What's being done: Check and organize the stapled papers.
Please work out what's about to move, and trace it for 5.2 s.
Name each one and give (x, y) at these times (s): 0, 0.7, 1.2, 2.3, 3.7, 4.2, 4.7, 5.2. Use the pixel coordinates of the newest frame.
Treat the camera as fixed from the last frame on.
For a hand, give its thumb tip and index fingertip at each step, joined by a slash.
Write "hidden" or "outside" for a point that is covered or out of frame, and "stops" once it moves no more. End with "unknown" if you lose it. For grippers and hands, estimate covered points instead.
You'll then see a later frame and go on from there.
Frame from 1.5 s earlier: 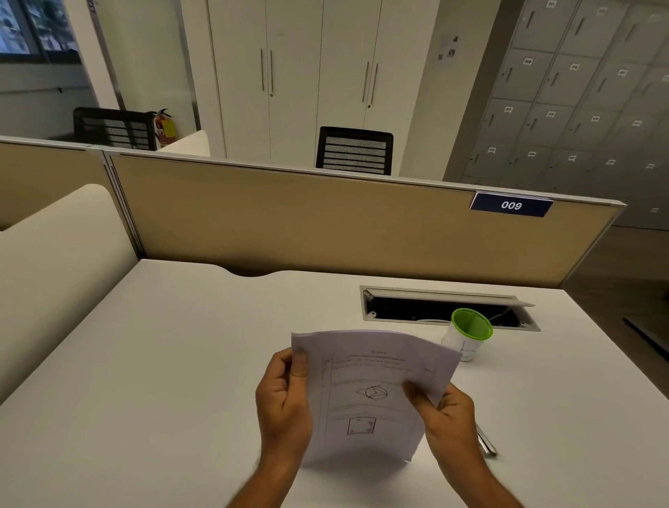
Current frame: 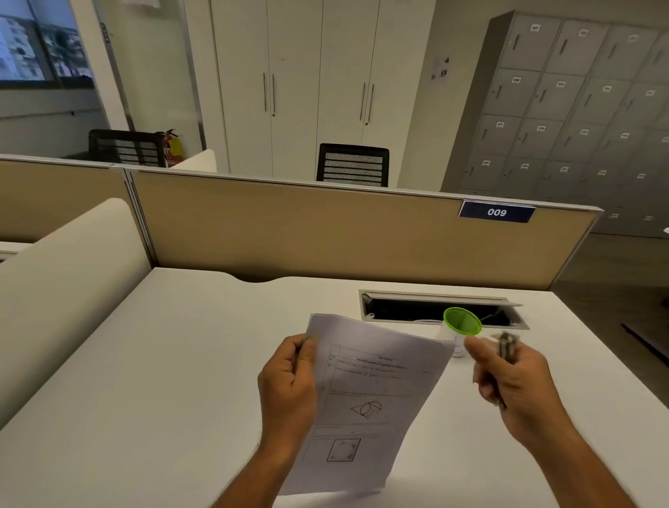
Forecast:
printed paper sheets with geometry diagrams: (361, 408) (358, 460) (368, 485) (366, 476) (361, 436) (360, 430) (354, 428) (345, 448)
silver metal stapler: (506, 361) (394, 343) (358, 363) (353, 361) (464, 464) (461, 481) stops
left hand: (309, 340)/(323, 347) (315, 365)/(326, 369) (327, 379)/(337, 384) (329, 379)/(343, 375) (279, 362)/(295, 369) (274, 358)/(288, 360) (313, 463)/(304, 429) (310, 479)/(292, 448)
right hand: (472, 338)/(473, 357) (367, 376)/(368, 325) (329, 396)/(326, 344) (330, 389)/(328, 356) (440, 465)/(460, 459) (406, 493)/(403, 475) (394, 473)/(391, 464) (376, 470)/(403, 483)

